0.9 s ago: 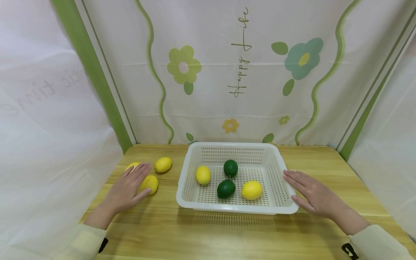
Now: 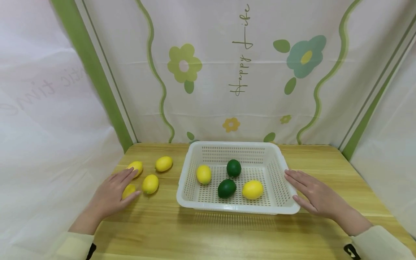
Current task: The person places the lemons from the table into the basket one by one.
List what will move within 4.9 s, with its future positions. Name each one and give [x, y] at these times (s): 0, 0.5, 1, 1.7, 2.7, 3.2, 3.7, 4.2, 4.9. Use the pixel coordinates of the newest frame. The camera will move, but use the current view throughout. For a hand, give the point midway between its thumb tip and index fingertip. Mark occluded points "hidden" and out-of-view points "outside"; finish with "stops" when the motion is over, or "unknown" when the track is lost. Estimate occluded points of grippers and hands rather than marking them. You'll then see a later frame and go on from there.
left hand: [137, 183] [128, 186] [126, 190] [129, 191] [130, 192] [130, 192] [130, 193] [130, 192] [131, 186]

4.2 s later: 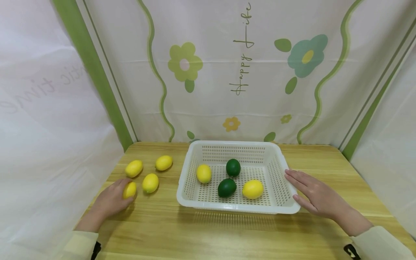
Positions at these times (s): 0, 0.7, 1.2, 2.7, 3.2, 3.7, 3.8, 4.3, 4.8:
yellow lemon: [129, 191] [131, 184] [133, 178] [150, 165] [158, 162] [167, 161] [169, 161] [182, 161] [196, 163]
left hand: [130, 191] [131, 185] [130, 179] [150, 166] [157, 164] [167, 161] [168, 161] [182, 162] [197, 165]

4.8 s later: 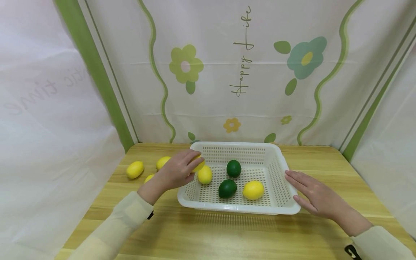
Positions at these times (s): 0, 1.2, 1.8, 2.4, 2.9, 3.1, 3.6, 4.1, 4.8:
yellow lemon: [197, 164] [212, 177] [212, 179] [211, 182] [210, 184] [207, 190] stops
left hand: [198, 166] [214, 178] [214, 181] [213, 184] [212, 185] [211, 183] [211, 183] [208, 179] [192, 167]

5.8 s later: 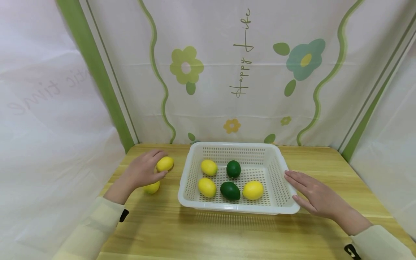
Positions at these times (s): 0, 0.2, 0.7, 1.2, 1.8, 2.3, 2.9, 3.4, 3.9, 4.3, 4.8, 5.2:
yellow lemon: [152, 186] [152, 186] [152, 186] [152, 186] [154, 183] [156, 181] [157, 181] [158, 180] [158, 180] [157, 178] [157, 174] [158, 171]
left hand: [166, 165] [162, 166] [157, 170] [156, 174] [156, 179] [159, 180] [161, 181] [161, 181] [160, 181] [159, 180] [159, 174] [160, 170]

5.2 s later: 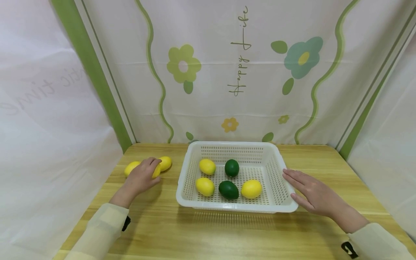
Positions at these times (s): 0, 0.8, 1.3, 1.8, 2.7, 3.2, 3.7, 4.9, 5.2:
yellow lemon: [155, 171] [158, 165] [159, 161] [163, 157] [183, 152] [194, 153] [203, 155] [212, 162] [212, 163]
left hand: [158, 170] [159, 166] [160, 163] [166, 159] [185, 154] [196, 156] [206, 159] [215, 167] [215, 169]

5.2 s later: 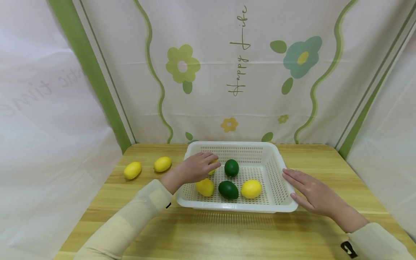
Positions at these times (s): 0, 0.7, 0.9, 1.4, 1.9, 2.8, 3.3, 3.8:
yellow lemon: [212, 163] [209, 167] [208, 168] [206, 173] [215, 180] stops
left hand: [215, 169] [212, 171] [211, 172] [208, 172] [205, 171] [193, 158] [180, 152] [171, 152]

